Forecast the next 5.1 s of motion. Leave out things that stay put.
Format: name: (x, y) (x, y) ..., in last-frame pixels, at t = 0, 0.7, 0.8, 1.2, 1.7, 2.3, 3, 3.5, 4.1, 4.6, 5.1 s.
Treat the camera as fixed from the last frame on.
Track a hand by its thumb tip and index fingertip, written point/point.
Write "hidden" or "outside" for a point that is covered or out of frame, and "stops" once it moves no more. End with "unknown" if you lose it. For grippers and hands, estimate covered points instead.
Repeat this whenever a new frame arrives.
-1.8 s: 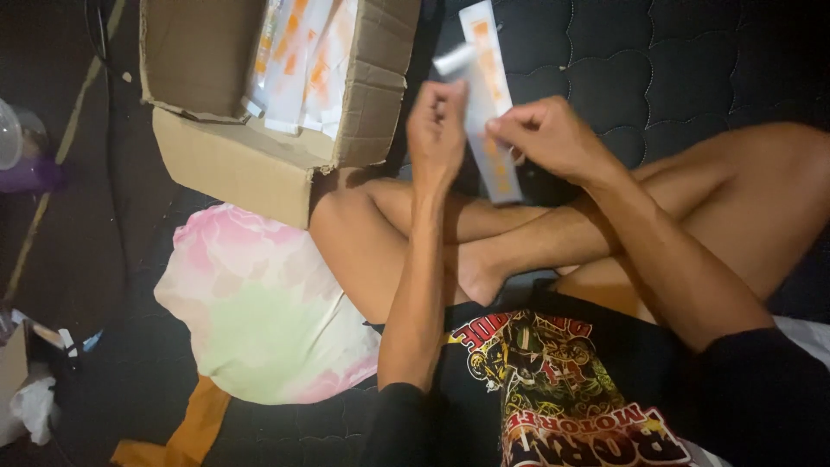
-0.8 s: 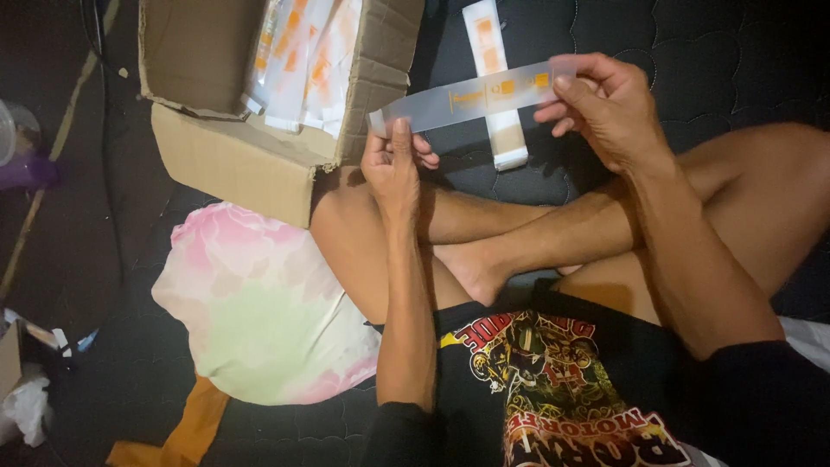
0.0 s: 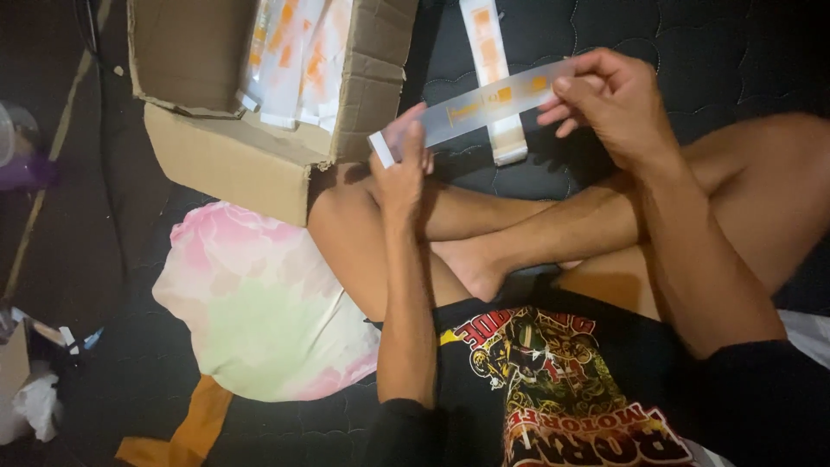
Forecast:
translucent plastic sleeve with orange print: (475, 109) (545, 84) (552, 89) (473, 104) (493, 115) (504, 113) (498, 115) (499, 107) (511, 85) (503, 94) (517, 91)
left hand: (416, 125)/(426, 113) (466, 115)/(477, 104) (479, 112)/(487, 102) (410, 125)/(420, 116) (437, 110)/(419, 79) (446, 140)/(451, 145) (437, 138)/(440, 151) (432, 141)/(434, 137) (435, 144)/(433, 126) (416, 136)/(385, 96) (429, 142)/(433, 133)
right hand: (560, 87)/(557, 76) (496, 124)/(485, 94) (483, 111)/(491, 122) (567, 64)/(556, 59) (572, 69)/(560, 65) (593, 54)/(583, 48) (586, 58)/(572, 55) (596, 52)/(582, 49) (583, 75)/(599, 27) (585, 66)/(609, 16) (588, 52)/(609, 15)

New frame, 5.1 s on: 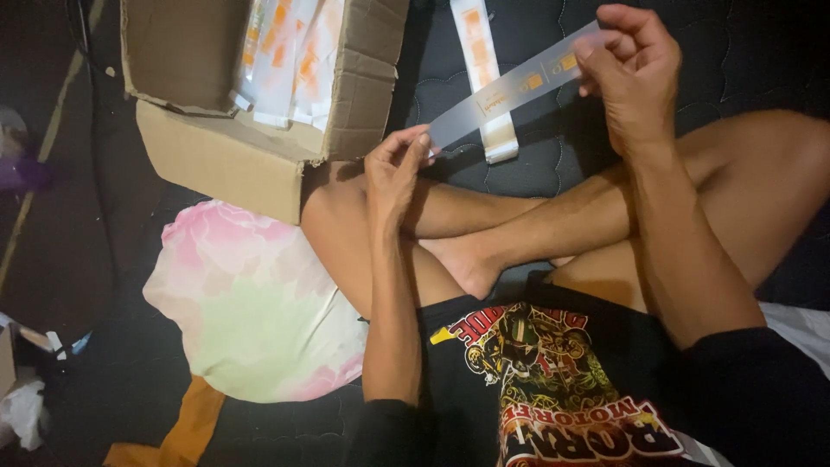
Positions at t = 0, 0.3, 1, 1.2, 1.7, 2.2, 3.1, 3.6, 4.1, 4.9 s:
translucent plastic sleeve with orange print: (512, 90) (517, 89) (524, 90) (514, 105) (487, 126) (467, 119) (508, 123) (496, 125) (483, 111) (497, 101)
left hand: (425, 141)/(429, 132) (431, 146)/(435, 142) (459, 172)/(454, 145) (461, 105)/(468, 91) (466, 93)/(467, 84) (400, 98)/(399, 92) (443, 138)/(443, 120) (492, 146)/(511, 144) (486, 134)/(504, 117) (498, 119)/(474, 80)
right hand: (582, 51)/(602, 14) (588, 45)/(605, 14) (576, 46)/(584, 24) (539, 72)/(541, 48) (506, 114)/(500, 91) (520, 158)/(504, 126) (532, 68)/(528, 32) (503, 58)/(502, 46) (491, 54)/(505, 2) (495, 73)/(489, 92)

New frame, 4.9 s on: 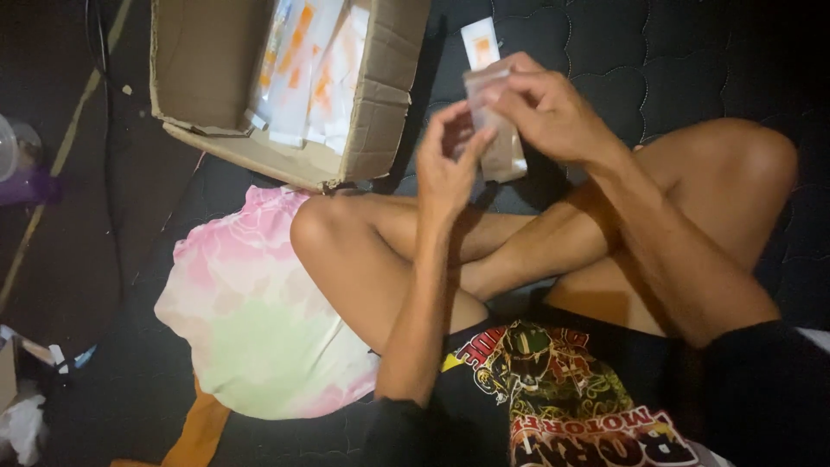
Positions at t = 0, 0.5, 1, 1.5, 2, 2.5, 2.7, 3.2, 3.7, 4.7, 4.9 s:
translucent plastic sleeve with orange print: (495, 123) (496, 125) (464, 107) (504, 86) (471, 115) (477, 133) (468, 150) (506, 129) (473, 102) (501, 99) (502, 99)
left hand: (496, 139)/(473, 104) (485, 126)/(485, 122) (435, 53)/(437, 65) (434, 125)/(421, 119) (415, 140)/(400, 127) (409, 143)/(418, 134) (444, 143)/(445, 147) (474, 111)/(477, 104) (447, 94)/(443, 92) (487, 135)/(476, 109) (496, 132)/(477, 104)
right hand: (493, 97)/(487, 115) (512, 117)/(502, 100) (503, 183)/(505, 187) (564, 76)/(542, 81) (558, 78)/(551, 73) (552, 76)/(542, 73) (507, 143)/(497, 107) (514, 104)/(469, 165) (518, 111)/(481, 138) (518, 97)/(519, 95) (524, 99)/(520, 94)

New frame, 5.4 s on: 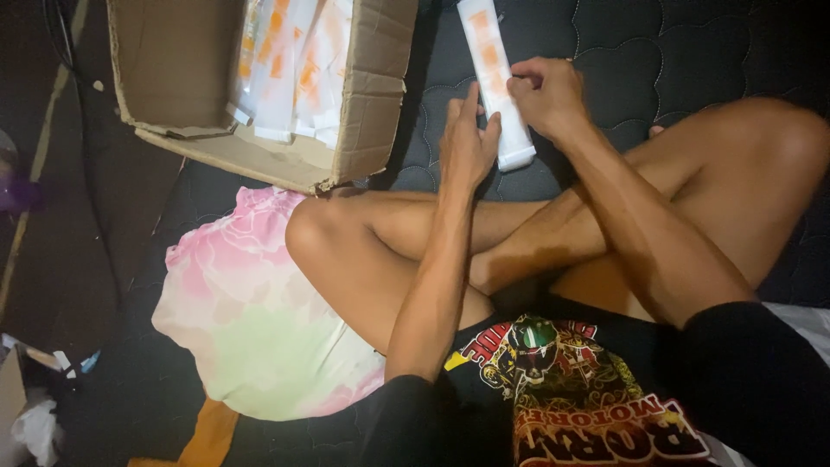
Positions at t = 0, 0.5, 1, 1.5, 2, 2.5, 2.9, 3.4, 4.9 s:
translucent plastic sleeve with orange print: hidden hidden (366, 62) (376, 67) (381, 88) (529, 85) (519, 76) (521, 79) (548, 76)
open cardboard box of sleeves: (261, 87) (261, 87) (276, 90) (279, 94) (278, 87) stops
left hand: (495, 118)/(474, 88) (462, 110)/(457, 89) (354, 124)/(369, 110) (360, 110)/(358, 103) (371, 100)/(369, 87) (488, 136)/(494, 136) (470, 123)/(474, 118) (468, 128)/(470, 119) (446, 116)/(454, 112)
right hand: (518, 85)/(515, 73) (517, 78)/(513, 65) (406, 112)/(426, 28) (401, 123)/(427, 42) (419, 82)/(419, 50) (555, 63)/(545, 66) (539, 72)/(531, 66) (570, 47)/(559, 45) (520, 115)/(505, 77)

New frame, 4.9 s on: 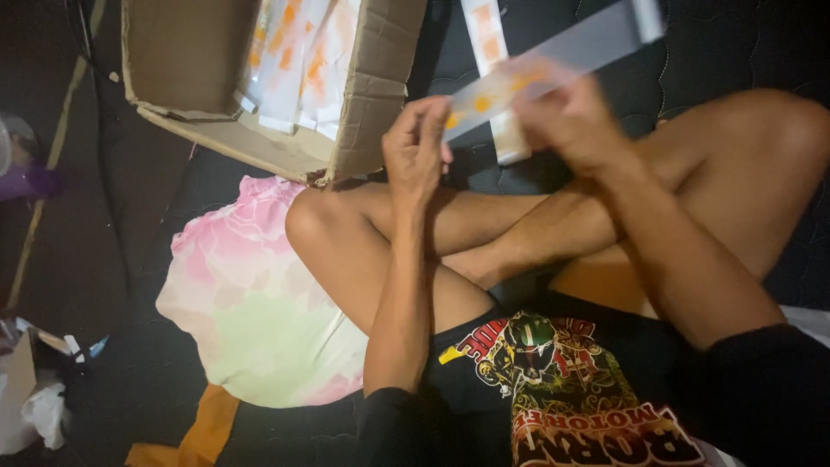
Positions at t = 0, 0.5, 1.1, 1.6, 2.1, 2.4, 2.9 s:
translucent plastic sleeve with orange print: (545, 67) (524, 79) (520, 78) (519, 74) (545, 80) (522, 132) (467, 130)
left hand: (441, 109)/(450, 105) (426, 121)/(431, 115) (414, 119)/(426, 117) (413, 120)/(421, 111) (466, 135)/(472, 117) (493, 89)/(505, 75) (392, 116)/(408, 102)
right hand: (516, 107)/(502, 68) (552, 61)/(539, 57) (559, 60)/(546, 56) (563, 56)/(552, 51) (562, 26)/(556, 35) (503, 115)/(510, 126) (516, 154)/(508, 139)

